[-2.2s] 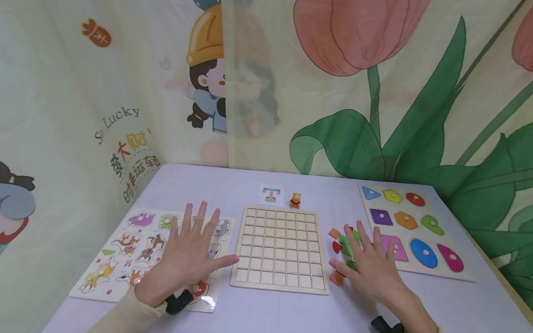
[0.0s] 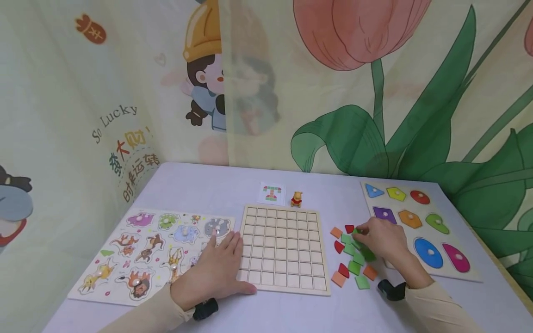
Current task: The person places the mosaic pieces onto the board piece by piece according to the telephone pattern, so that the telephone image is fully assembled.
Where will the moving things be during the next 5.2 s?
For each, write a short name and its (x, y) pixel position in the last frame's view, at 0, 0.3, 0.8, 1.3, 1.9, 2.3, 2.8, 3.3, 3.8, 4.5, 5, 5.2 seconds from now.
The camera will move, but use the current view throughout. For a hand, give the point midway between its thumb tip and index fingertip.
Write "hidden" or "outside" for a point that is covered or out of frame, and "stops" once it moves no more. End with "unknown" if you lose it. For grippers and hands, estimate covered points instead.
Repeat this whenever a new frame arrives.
bright green square tile: (357, 232) (356, 232) (357, 232) (355, 233) (326, 229) (304, 232) stops
right hand: (355, 235) (353, 235) (354, 237) (349, 238) (322, 233) (299, 235) (298, 236) (299, 235) (303, 232) (351, 236) (354, 233) (347, 231)

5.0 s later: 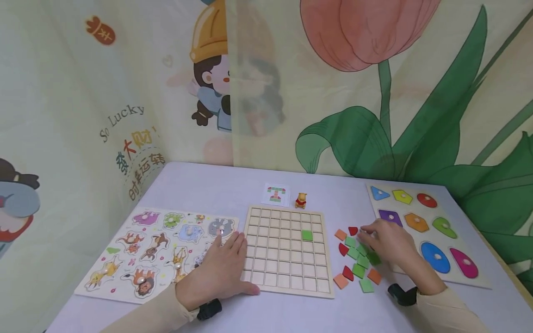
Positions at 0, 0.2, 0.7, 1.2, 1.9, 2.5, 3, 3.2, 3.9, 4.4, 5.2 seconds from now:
red quarter-circle tile: (353, 230) (352, 230) (352, 229) (352, 227) (327, 221) (306, 224) stops
right hand: (359, 235) (352, 234) (347, 233) (347, 231) (322, 225) (300, 226) (301, 226) (300, 226) (303, 225) (328, 220) (348, 242)

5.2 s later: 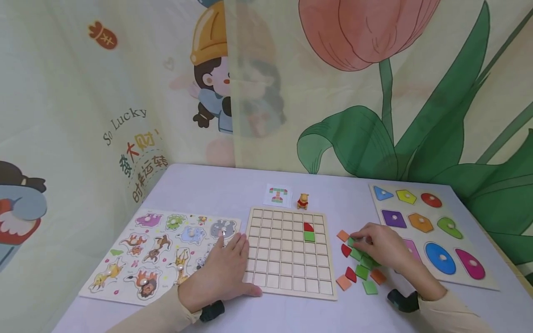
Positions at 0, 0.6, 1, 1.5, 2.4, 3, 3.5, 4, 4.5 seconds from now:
light green square tile: (351, 241) (352, 242) (351, 241) (352, 240) (307, 228) (298, 224) stops
right hand: (351, 243) (350, 245) (348, 245) (349, 244) (304, 230) (296, 227) (294, 228) (293, 228) (301, 223)

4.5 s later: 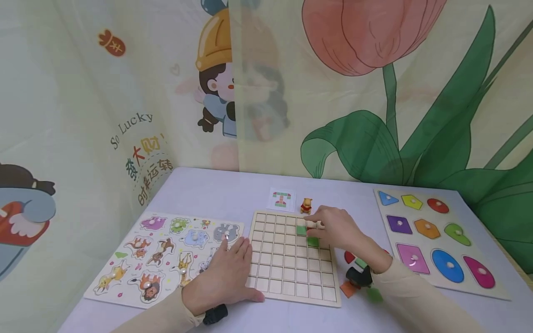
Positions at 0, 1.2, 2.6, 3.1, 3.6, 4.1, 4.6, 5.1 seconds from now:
light green square tile: hidden (369, 255) (368, 253) (351, 240) (315, 226) (291, 226) stops
right hand: (305, 227) (368, 256) (366, 255) (347, 241) (312, 229) (289, 228) stops

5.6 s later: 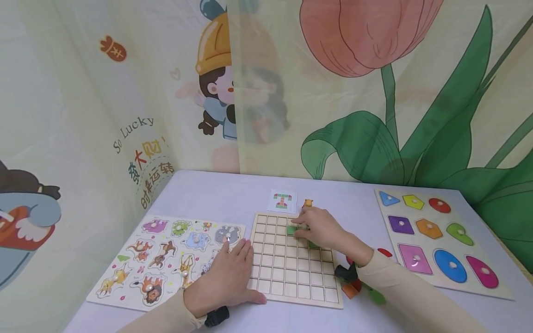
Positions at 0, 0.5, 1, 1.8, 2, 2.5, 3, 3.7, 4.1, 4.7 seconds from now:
bright green square tile: hidden hidden (384, 267) (384, 266) (384, 267) (382, 266) (384, 261) (333, 243) (303, 237) (285, 226)
right hand: (292, 230) (314, 228) (355, 237) (380, 269) (381, 270) (378, 270) (379, 266) (329, 246) (300, 239) (280, 229)

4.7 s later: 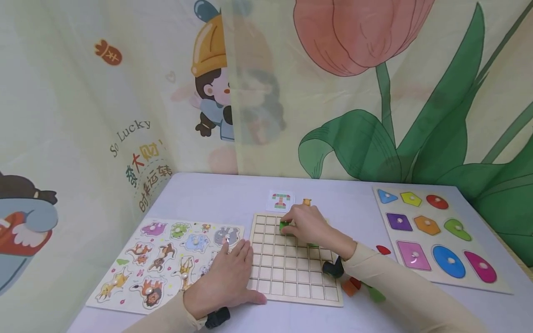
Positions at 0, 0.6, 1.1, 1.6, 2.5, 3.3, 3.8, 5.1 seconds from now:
red quarter-circle tile: (349, 256) (349, 256) (349, 256) (349, 256) (349, 256) (349, 254) (349, 255) (299, 227)
right hand: (279, 229) (275, 232) (274, 232) (284, 224) (345, 236) (344, 259) (344, 259) (295, 232)

